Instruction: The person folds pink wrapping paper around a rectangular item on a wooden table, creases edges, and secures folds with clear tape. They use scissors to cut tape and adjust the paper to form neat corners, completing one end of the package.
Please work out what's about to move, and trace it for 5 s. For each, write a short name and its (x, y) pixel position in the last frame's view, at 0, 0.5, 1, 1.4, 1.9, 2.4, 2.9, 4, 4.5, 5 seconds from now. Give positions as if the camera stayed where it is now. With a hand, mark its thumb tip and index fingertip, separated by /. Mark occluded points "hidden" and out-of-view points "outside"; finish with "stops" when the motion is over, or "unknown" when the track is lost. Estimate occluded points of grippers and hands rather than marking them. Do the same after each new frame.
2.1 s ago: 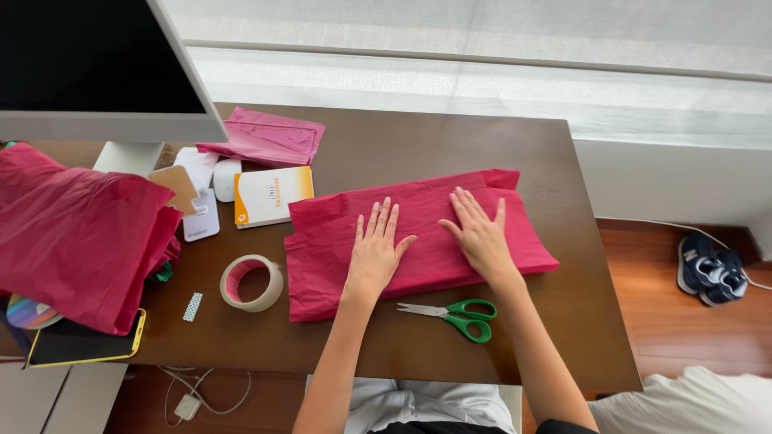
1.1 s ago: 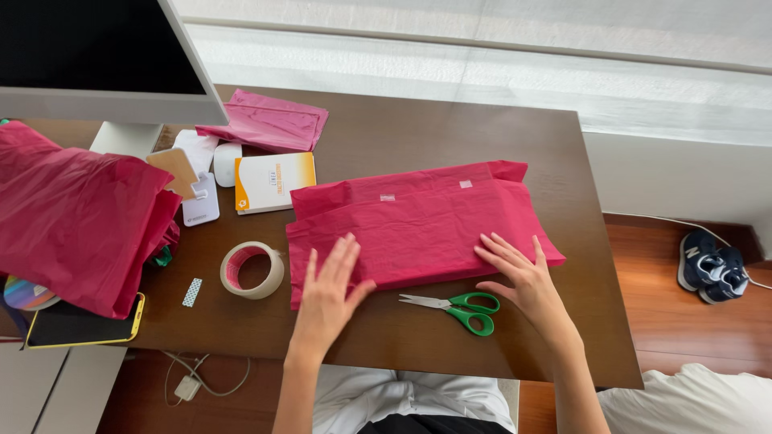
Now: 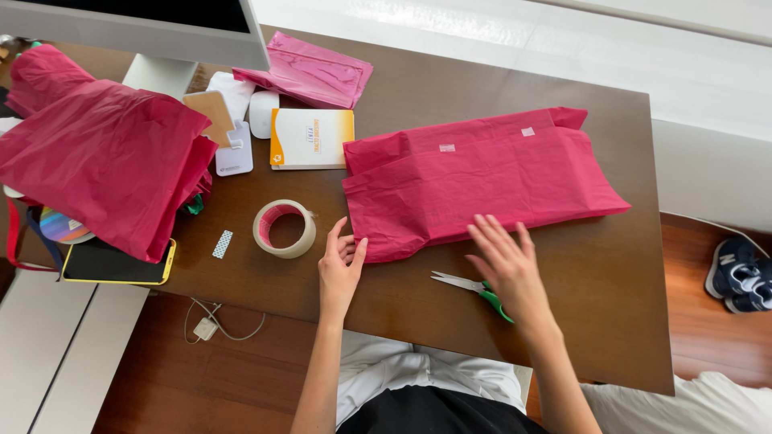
pink paper-wrapped package: (480, 181) (480, 181) (480, 181) (469, 159) (474, 165) (479, 172) (470, 184) stops
green-handled scissors: (480, 289) (480, 289) (480, 289) (480, 289) (480, 289) (480, 289) (480, 289) (598, 247) (580, 228) (580, 228)
left hand: (364, 241)/(345, 217) (380, 266)/(355, 217) (362, 252)/(344, 225) (375, 260)/(361, 218) (345, 244)/(343, 218) (429, 131)/(428, 115) (405, 194)/(393, 179) (422, 232)/(418, 201) (410, 249)/(409, 228) (435, 272)/(438, 256)
right hand: (472, 258)/(472, 224) (444, 238)/(421, 210) (437, 236)/(428, 203) (429, 237)/(415, 203) (487, 222)/(481, 204) (497, 225)/(531, 207) (512, 222)/(519, 193) (606, 264)/(622, 271) (469, 269)/(469, 255) (475, 282)/(471, 262)

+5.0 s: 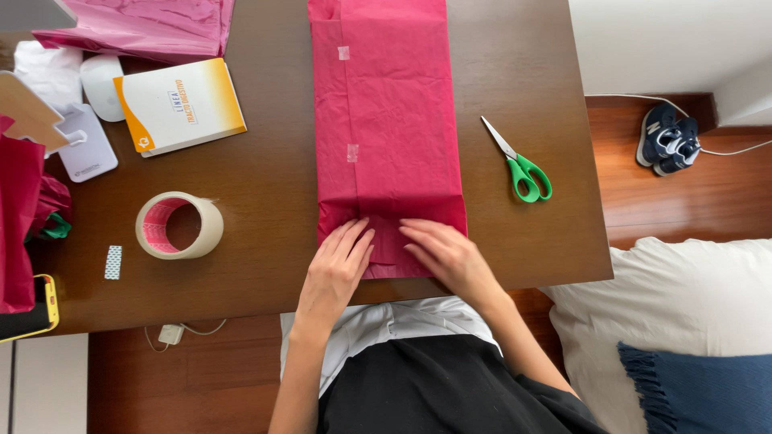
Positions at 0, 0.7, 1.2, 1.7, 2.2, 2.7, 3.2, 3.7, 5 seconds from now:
left hand: (368, 248)/(368, 230) (406, 253)/(404, 227) (418, 257)/(430, 229) (415, 266)/(422, 242) (427, 257)/(423, 230) (432, 254)/(424, 241) (422, 258)/(430, 247) (419, 266)/(427, 250) (360, 228)/(348, 226)
right hand: (413, 249)/(405, 228) (445, 257)/(454, 223) (466, 261)/(465, 253) (485, 222)/(480, 208) (450, 239)/(445, 224) (471, 210)/(455, 196) (456, 204)/(459, 198) (462, 207)/(461, 201) (452, 209)/(448, 196)

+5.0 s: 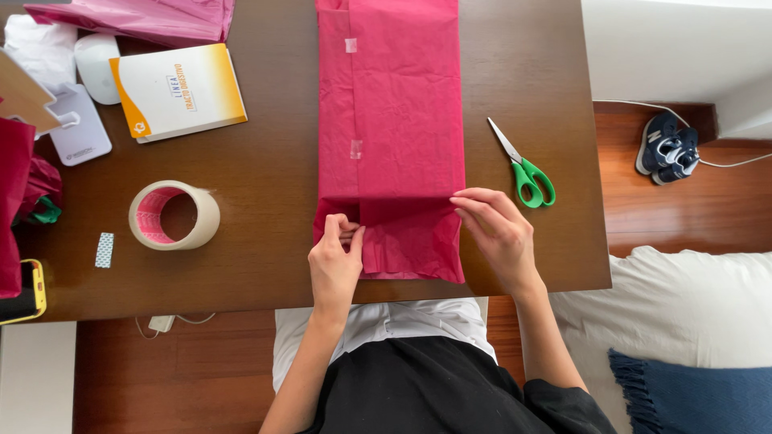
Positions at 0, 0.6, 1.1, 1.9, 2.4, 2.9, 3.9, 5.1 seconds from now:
left hand: (361, 226)/(349, 225) (335, 258)/(326, 248) (347, 273)/(343, 256) (320, 268)/(313, 263) (335, 253)/(334, 237) (336, 242)/(335, 226) (328, 235)/(340, 222) (352, 243)/(369, 231)
right hand: (457, 213)/(454, 199) (356, 245)/(351, 222) (354, 258)/(345, 232) (355, 261)/(346, 244) (369, 262)/(369, 254) (373, 266)/(372, 255) (385, 260)/(382, 239) (488, 225)/(469, 214)

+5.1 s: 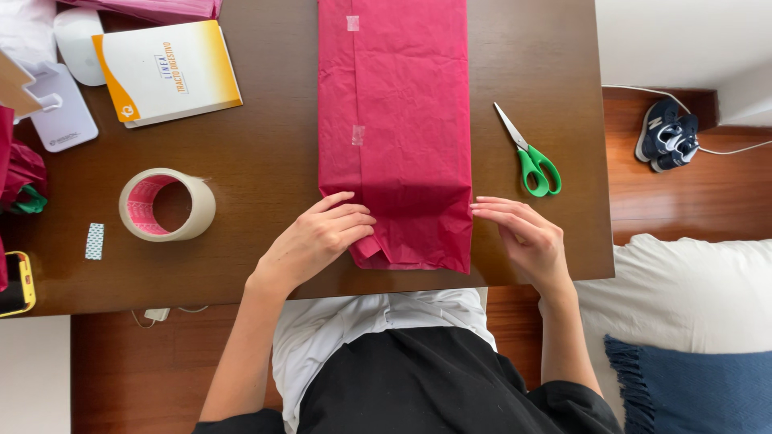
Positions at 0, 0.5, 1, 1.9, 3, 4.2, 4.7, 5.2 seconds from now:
left hand: (352, 236)/(370, 224) (355, 225)/(372, 211) (364, 218)/(378, 204) (442, 272)/(418, 232) (431, 267)/(430, 249) (448, 273)/(442, 258) (440, 266)/(432, 252) (434, 262)/(434, 245)
right hand: (493, 220)/(476, 208) (452, 227)/(430, 217) (442, 221)/(419, 199) (438, 216)/(434, 201) (478, 217)/(473, 195) (463, 233)/(460, 225) (473, 232)/(456, 215) (465, 285)/(478, 225)

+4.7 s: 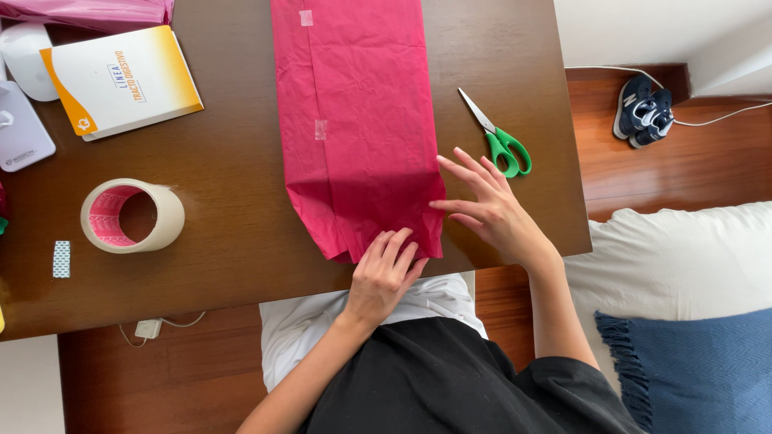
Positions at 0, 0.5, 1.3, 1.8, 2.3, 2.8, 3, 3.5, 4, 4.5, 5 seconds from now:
pink paper-wrapped package: (358, 102) (367, 106) (382, 160) (375, 151) (369, 144) (363, 139) (364, 139) (363, 148) (364, 164) stops
roll of clear tape: (133, 216) (133, 216) (133, 216) (133, 216) (133, 216) (133, 216) (133, 216) (133, 216) (133, 216) (124, 213) (161, 242)
left hand: (421, 259)/(411, 245) (413, 255)/(410, 237) (390, 264)/(398, 240) (379, 265)/(388, 236) (390, 259)/(386, 226) (340, 223)/(341, 208) (342, 226)/(343, 209) (386, 267)/(388, 250) (302, 267)/(304, 252) (168, 212)/(114, 192) (205, 235)/(185, 219)
right hand: (449, 221)/(430, 206) (446, 275)/(454, 214) (450, 229)/(455, 221) (435, 220)/(449, 205) (442, 221)/(447, 212) (440, 222)/(445, 212) (441, 222)/(445, 212) (442, 221)/(445, 213) (455, 224)/(455, 219) (466, 229)/(464, 225) (462, 227)/(462, 222)

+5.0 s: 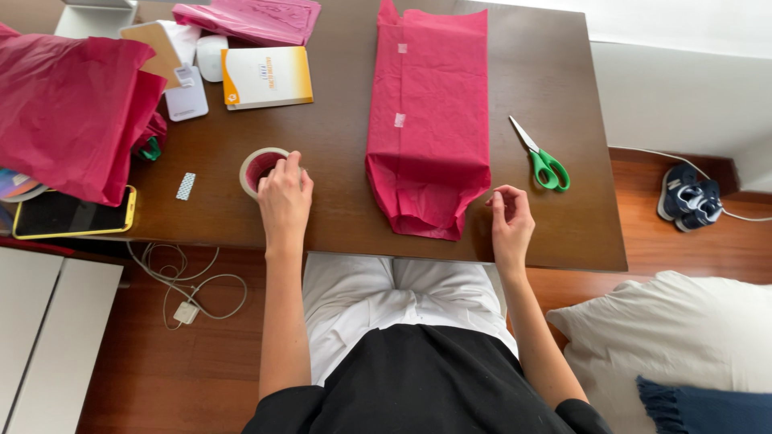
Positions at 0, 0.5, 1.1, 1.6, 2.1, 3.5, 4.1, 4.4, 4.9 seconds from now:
left hand: (303, 170)/(294, 154) (449, 225)/(434, 210) (461, 217)/(448, 208) (437, 200)/(433, 195) (432, 187)/(426, 175) (441, 194)/(423, 167) (431, 207)/(424, 165) (426, 213)/(425, 174) (423, 194)/(423, 167)
right hand: (496, 194)/(496, 192) (488, 194)/(486, 191) (482, 196)/(481, 184) (481, 183)/(479, 175) (476, 172)/(480, 168) (471, 168)/(479, 169) (450, 189)/(443, 177) (451, 191)/(445, 180) (443, 204)/(436, 189)

